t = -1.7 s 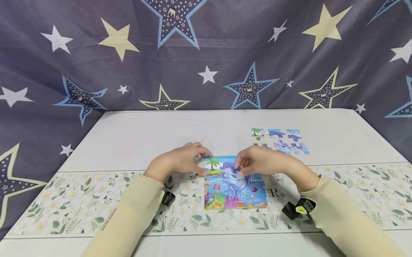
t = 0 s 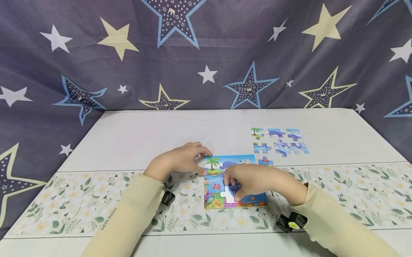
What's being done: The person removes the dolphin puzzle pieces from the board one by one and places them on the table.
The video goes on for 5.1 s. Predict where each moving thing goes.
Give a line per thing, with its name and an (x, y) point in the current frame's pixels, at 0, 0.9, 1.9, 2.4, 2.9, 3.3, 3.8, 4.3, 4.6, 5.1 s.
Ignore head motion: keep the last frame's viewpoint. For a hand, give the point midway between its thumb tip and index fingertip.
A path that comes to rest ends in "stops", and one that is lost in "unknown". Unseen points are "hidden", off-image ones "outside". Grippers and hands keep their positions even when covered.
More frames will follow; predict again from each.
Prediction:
puzzle piece with pink coral: (236, 193) (235, 197) (254, 167) (267, 161) (279, 158) (286, 158) (288, 162) stops
right hand: (226, 193) (223, 194) (245, 162) (255, 153) (267, 149) (273, 148) (274, 154) stops

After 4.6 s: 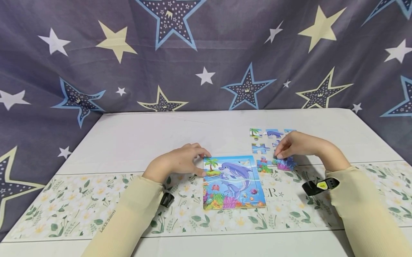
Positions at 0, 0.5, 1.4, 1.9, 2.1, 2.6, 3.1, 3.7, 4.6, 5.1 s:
right hand: (271, 157) (272, 155) (256, 158) (246, 171) (244, 175) (242, 183) (241, 187) stops

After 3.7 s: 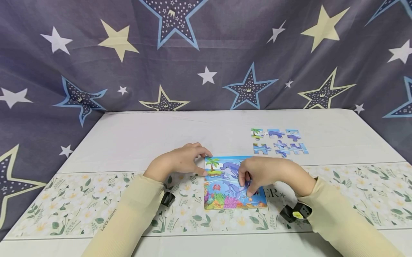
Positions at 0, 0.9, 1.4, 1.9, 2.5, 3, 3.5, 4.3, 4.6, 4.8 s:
blue puzzle piece with small fish: (256, 198) (254, 195) (252, 195) (253, 190) (262, 178) (275, 169) (287, 163) (303, 163) (308, 164) (309, 164)
right hand: (241, 191) (240, 190) (240, 189) (245, 183) (255, 171) (266, 161) (278, 156) (292, 155) (297, 155) (297, 155)

